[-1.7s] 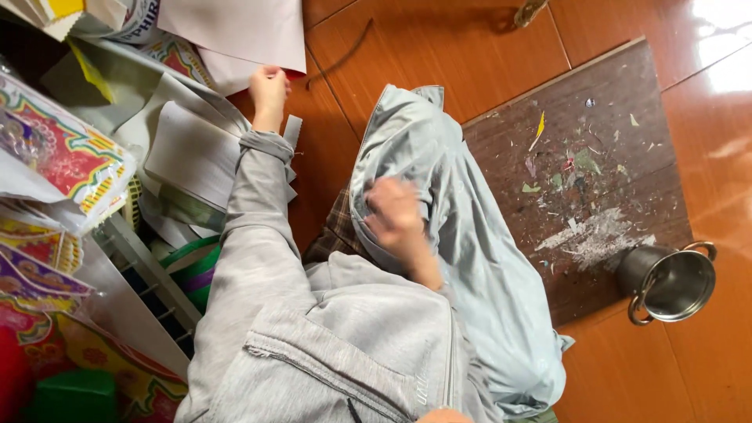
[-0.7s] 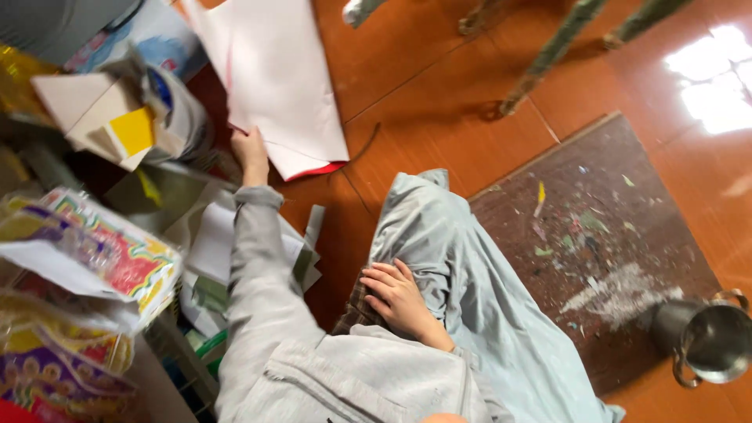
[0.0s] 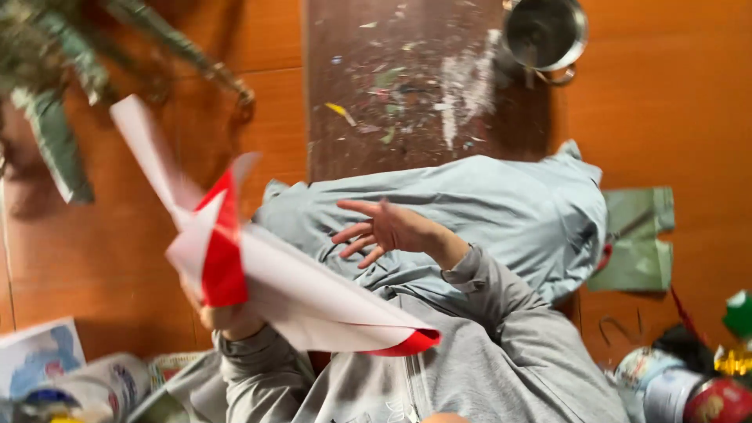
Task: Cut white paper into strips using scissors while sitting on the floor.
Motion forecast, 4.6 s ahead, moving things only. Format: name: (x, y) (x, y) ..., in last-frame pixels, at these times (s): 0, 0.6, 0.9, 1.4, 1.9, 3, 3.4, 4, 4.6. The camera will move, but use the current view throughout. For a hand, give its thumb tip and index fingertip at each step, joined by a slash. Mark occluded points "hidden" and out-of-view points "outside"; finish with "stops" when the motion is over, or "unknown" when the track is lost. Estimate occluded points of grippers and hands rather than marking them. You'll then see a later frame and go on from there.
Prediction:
folded red-and-white paper sheets: (276, 264) (391, 91) (362, 100) (377, 133) (373, 126) (371, 134) (372, 136) (374, 134) (370, 123)
left hand: (221, 250)/(192, 213) (346, 160)/(346, 147) (364, 178)/(343, 149) (350, 161)/(367, 165) (369, 172)/(378, 174) (359, 162)/(372, 170) (357, 162)/(372, 170) (362, 166)/(373, 174) (353, 160)/(371, 175)
right hand: (385, 198)/(337, 204) (437, 124)/(438, 101) (407, 132)/(413, 90) (480, 313)/(400, 323) (362, 166)/(372, 161) (368, 174)/(374, 163) (368, 176)/(374, 165) (371, 182)/(380, 181) (369, 190)/(368, 148)

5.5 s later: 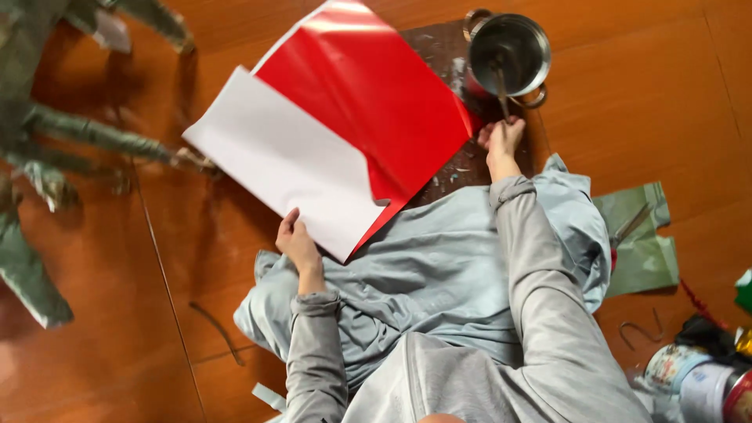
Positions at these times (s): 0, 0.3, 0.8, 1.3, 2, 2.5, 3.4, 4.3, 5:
folded red-and-white paper sheets: (333, 129) (332, 123) (334, 120) (331, 127) (331, 117) (337, 113) (341, 108) (343, 106) (346, 99)
steel pot with two handles: (506, 58) (497, 45) (561, 55) (577, 50) stops
left hand: (300, 220)/(297, 207) (309, 226)/(307, 207) (345, 207)/(319, 191) (397, 210)/(385, 191) (269, 224)/(265, 223) (268, 207)/(258, 201) (273, 210)/(265, 193) (339, 194)/(331, 171) (345, 198)/(336, 169)
right hand: (503, 111)/(502, 111) (525, 82)/(513, 90) (550, 98)/(540, 92) (429, 129)/(432, 113) (445, 134)/(454, 124) (446, 137)/(452, 133) (447, 141)/(448, 121) (440, 122)/(449, 135) (387, 170)/(388, 167)

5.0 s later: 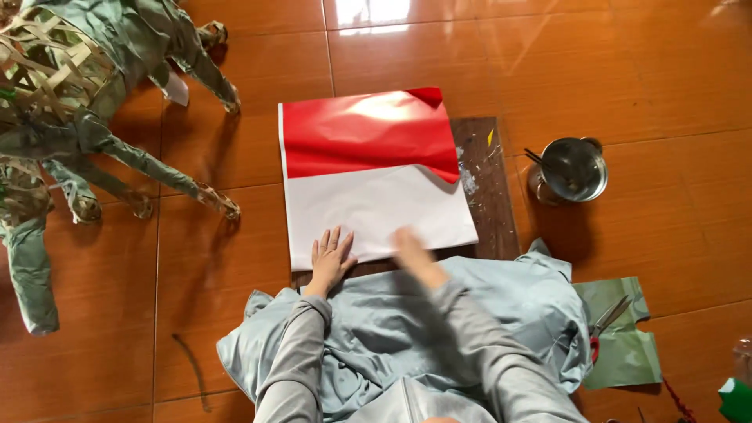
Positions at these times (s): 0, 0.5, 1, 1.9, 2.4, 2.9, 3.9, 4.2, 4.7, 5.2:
folded red-and-white paper sheets: (371, 176) (363, 173) (380, 181) (371, 186) (366, 185) (364, 178) (375, 173) (373, 181) (366, 184) (364, 199)
left hand: (356, 259)/(353, 232) (344, 262)/(342, 234) (314, 265)/(334, 249) (377, 245)/(372, 224) (375, 246)/(372, 223) (374, 244)/(371, 222) (376, 244)/(373, 222) (394, 231)/(401, 213) (418, 202)/(428, 182) (421, 197)/(425, 186)
right hand: (398, 240)/(399, 238) (367, 255)/(364, 255) (467, 249)/(464, 247) (429, 235)/(431, 231) (439, 160)/(441, 156) unknown

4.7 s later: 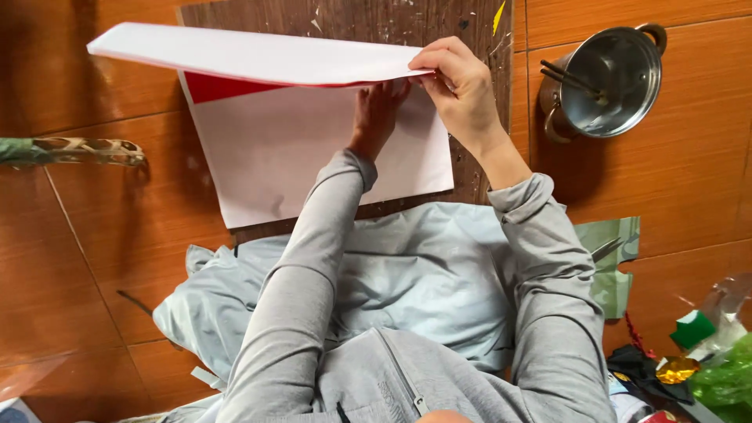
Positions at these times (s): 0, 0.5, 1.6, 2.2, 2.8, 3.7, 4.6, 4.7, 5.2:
folded red-and-white paper sheets: (305, 100) (305, 121) (346, 114) (345, 117) (341, 116) (326, 89) (342, 102) (340, 97) (349, 85)
left hand: (392, 103)/(407, 74) (394, 104)/(402, 84) (246, 160)/(248, 164) (254, 165)/(247, 170) (252, 166)/(244, 169) (291, 65)/(268, 30) (232, 83)/(208, 49) (231, 81)/(205, 47) (331, 27)/(327, 24)
right hand: (421, 75)/(414, 69) (462, 138)/(457, 131) (457, 128)/(455, 125) (463, 134)/(456, 125) (448, 123)/(447, 121) (357, 135)/(363, 104) (409, 42)/(417, 12) (436, 35)/(451, 7) (430, 19)/outside

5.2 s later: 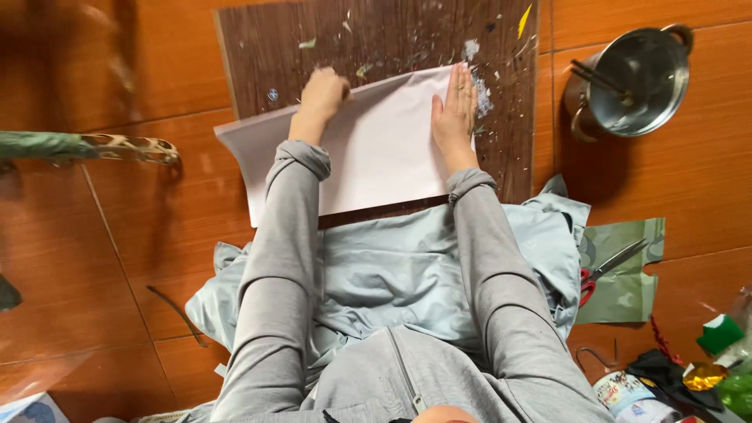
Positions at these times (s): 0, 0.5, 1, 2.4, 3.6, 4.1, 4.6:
folded red-and-white paper sheets: (364, 147) (365, 203) (413, 294) (297, 174) (419, 154) (390, 145) (394, 130)
left hand: (349, 97)/(345, 95) (362, 216)/(368, 203) (219, 318)/(229, 312) (186, 220)/(188, 201) (346, 214)/(342, 200) (328, 205)/(325, 188) (324, 203)/(320, 185)
right hand: (438, 92)/(462, 61) (379, 195)/(371, 189) (435, 274)/(419, 256) (563, 162)/(504, 135) (557, 187)/(573, 177) outside (669, 372)/(668, 377)

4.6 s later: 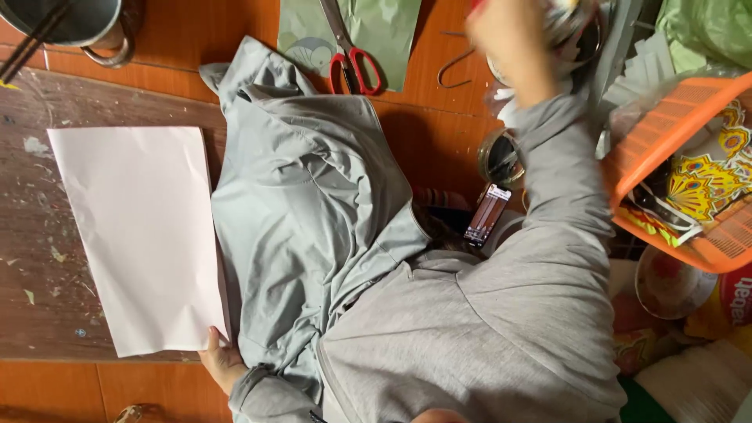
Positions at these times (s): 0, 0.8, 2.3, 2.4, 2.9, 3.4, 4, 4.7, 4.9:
folded red-and-white paper sheets: (147, 239) (136, 236) (140, 243) (143, 241) (146, 226) (154, 222) (142, 211) (151, 232) (150, 251)
red round tin: (535, 18) (448, 101) stops
black-handled scissors: (658, 206) hidden hidden (575, 33) (301, 171) (328, 158) (517, 34) (309, 173) (264, 254)
narrow white strip: (670, 217) hidden hidden hidden (295, 165) (346, 124) (488, 48) (441, 8) (441, 8)
left hand: (216, 331)/(202, 325) (187, 323)/(166, 322) (197, 318)/(182, 318) (198, 311)/(183, 311) (206, 307)/(192, 308) (207, 304)/(193, 304) (199, 304)/(184, 303) (205, 308)/(181, 315) (210, 323)/(181, 332)
right hand: (481, 2)/(490, 2) (710, 7)/(702, 8) outside outside (339, 230)/(335, 230) (372, 177)/(348, 152) outside (323, 145)/(319, 125) (288, 264)/(266, 244)

